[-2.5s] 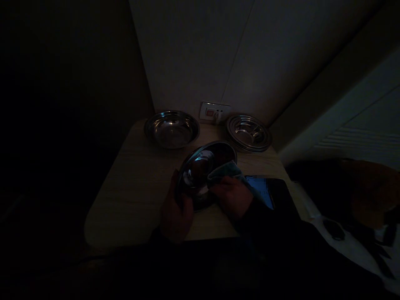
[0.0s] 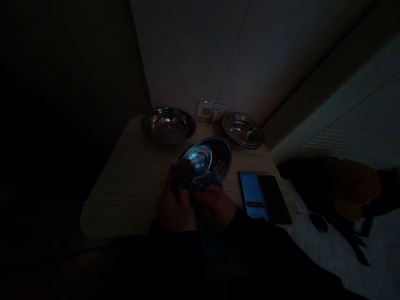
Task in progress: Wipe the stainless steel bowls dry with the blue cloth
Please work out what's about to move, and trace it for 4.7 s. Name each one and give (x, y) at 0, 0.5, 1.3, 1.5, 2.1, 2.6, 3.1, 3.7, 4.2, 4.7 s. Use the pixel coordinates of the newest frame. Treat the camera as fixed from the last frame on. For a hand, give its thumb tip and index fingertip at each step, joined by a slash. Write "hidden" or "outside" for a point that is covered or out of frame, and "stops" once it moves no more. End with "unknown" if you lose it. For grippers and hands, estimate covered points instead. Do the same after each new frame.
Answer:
blue cloth: (208, 185) (221, 174) (226, 166) (226, 167) (220, 168) (212, 171) (223, 161) (204, 180) (227, 156) (206, 182)
right hand: (204, 199)/(195, 198) (211, 192)/(203, 189) (221, 180)/(211, 178) (218, 184)/(208, 180) (208, 189)/(201, 188) (204, 188)/(198, 188) (209, 182)/(205, 184) (193, 199)/(183, 199) (210, 170)/(205, 170) (195, 201)/(184, 197)

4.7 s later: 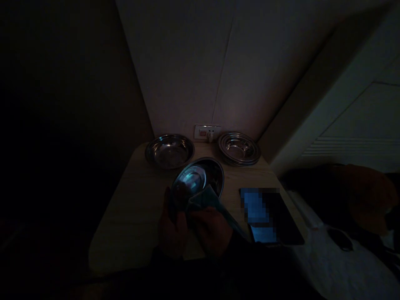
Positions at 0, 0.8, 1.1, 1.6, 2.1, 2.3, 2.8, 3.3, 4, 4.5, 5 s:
stainless steel bowl: (197, 187) (193, 189) (194, 190) (194, 191) (196, 190) (196, 190) (196, 191) (198, 192) (201, 193) stops
blue cloth: (208, 202) (209, 208) (219, 230) (219, 230) (212, 217) (227, 211) (196, 198) (192, 175) (175, 182) (190, 162) (177, 173)
left hand: (178, 208)/(170, 189) (177, 208)/(173, 196) (178, 206)/(175, 197) (177, 207)/(175, 199) (178, 206)/(176, 195) (178, 206)/(176, 194) (176, 208)/(176, 200) unknown
right hand: (198, 223)/(187, 219) (208, 245)/(200, 217) (238, 218)/(237, 197) (255, 210)/(247, 196) (213, 225)/(202, 219) (233, 204)/(224, 191) (194, 209)/(189, 193) (191, 181)/(186, 171) (180, 191)/(169, 181) (185, 181)/(175, 171) (178, 185)/(169, 177)

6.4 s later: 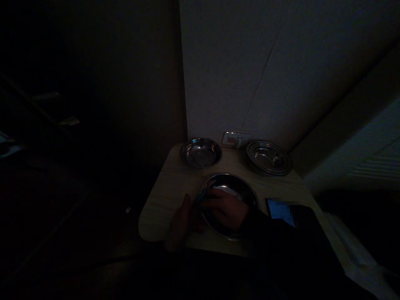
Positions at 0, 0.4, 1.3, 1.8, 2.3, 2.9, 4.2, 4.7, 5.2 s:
blue cloth: (202, 201) (205, 206) (208, 212) (239, 213) (243, 211) (236, 220) (245, 220) (238, 223) (241, 223)
left hand: (189, 194)/(203, 204) (202, 192)/(203, 200) (203, 193)/(203, 203) (200, 189)/(203, 201) (201, 187)/(203, 198) (204, 191)/(203, 202) (203, 194)/(205, 186) (206, 191)/(208, 185) (204, 204)/(201, 194)
right hand: (213, 209)/(197, 205) (209, 212)/(202, 214) (200, 212)/(201, 208) (215, 230)/(215, 228) (224, 235)/(222, 234) (211, 230)/(207, 229) (227, 247)/(219, 241) (210, 241)/(206, 237) (215, 239)/(208, 233)

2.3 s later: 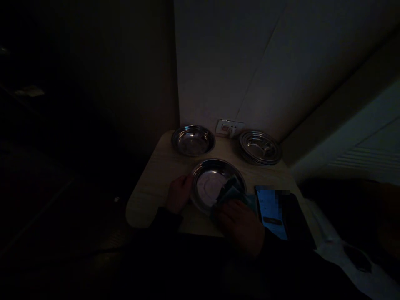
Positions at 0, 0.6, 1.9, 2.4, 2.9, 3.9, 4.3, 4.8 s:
stainless steel bowl: (217, 187) (218, 192) (219, 194) (218, 196) (221, 194) stops
blue cloth: (233, 197) (226, 205) (234, 205) (228, 207) (230, 207) (227, 206) (233, 206) (231, 206)
left hand: (193, 173)/(195, 185) (196, 177)/(194, 188) (194, 180)/(197, 173) (197, 177)/(199, 172) (195, 190)/(193, 181) (194, 182)/(195, 173) stops
right hand: (214, 219)/(212, 218) (201, 214)/(197, 214) (216, 230)/(209, 224) (200, 224)/(196, 221) (205, 223)/(198, 217) (195, 217)/(191, 216) (207, 225)/(201, 224) (202, 223)/(197, 222)

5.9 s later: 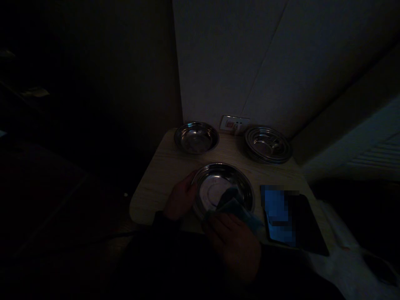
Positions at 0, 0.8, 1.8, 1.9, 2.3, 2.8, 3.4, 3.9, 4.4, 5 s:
blue cloth: (236, 208) (225, 200) (237, 205) (232, 205) (233, 205) (234, 204) (239, 207) (231, 205) (242, 207) (235, 209)
left hand: (198, 182)/(203, 170) (201, 182)/(206, 171) (195, 187)/(194, 177) (195, 186)/(195, 176) (194, 185)/(196, 175) (196, 184)/(199, 174) (197, 178)/(198, 173) (198, 189)/(195, 177) (195, 185)/(195, 174) (198, 181)/(199, 171)
right hand: (208, 228)/(203, 229) (201, 221)/(195, 215) (222, 233)/(215, 227) (211, 229)/(205, 223) (211, 228)/(204, 223) (206, 224)/(202, 223) (219, 235)/(213, 228) (204, 222)/(199, 220) (228, 240)/(220, 234) (215, 240)/(209, 233)

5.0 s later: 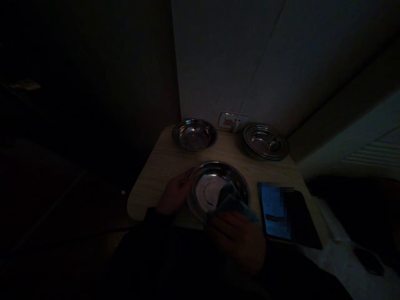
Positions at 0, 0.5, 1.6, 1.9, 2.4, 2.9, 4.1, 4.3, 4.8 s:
left hand: (196, 177)/(197, 168) (196, 188)/(190, 176) (193, 184)/(191, 174) (193, 182)/(193, 174) (195, 177)/(195, 173) (198, 186)/(195, 177) (188, 181)/(187, 174) (190, 177)/(189, 172) (194, 188)/(190, 176)
right hand: (213, 236)/(206, 229) (213, 231)/(205, 223) (201, 221)/(196, 218) (198, 221)/(193, 219) (219, 237)/(211, 230) (224, 238)/(216, 230) (200, 226)/(194, 223) (224, 237)/(215, 230) (219, 234)/(212, 227)

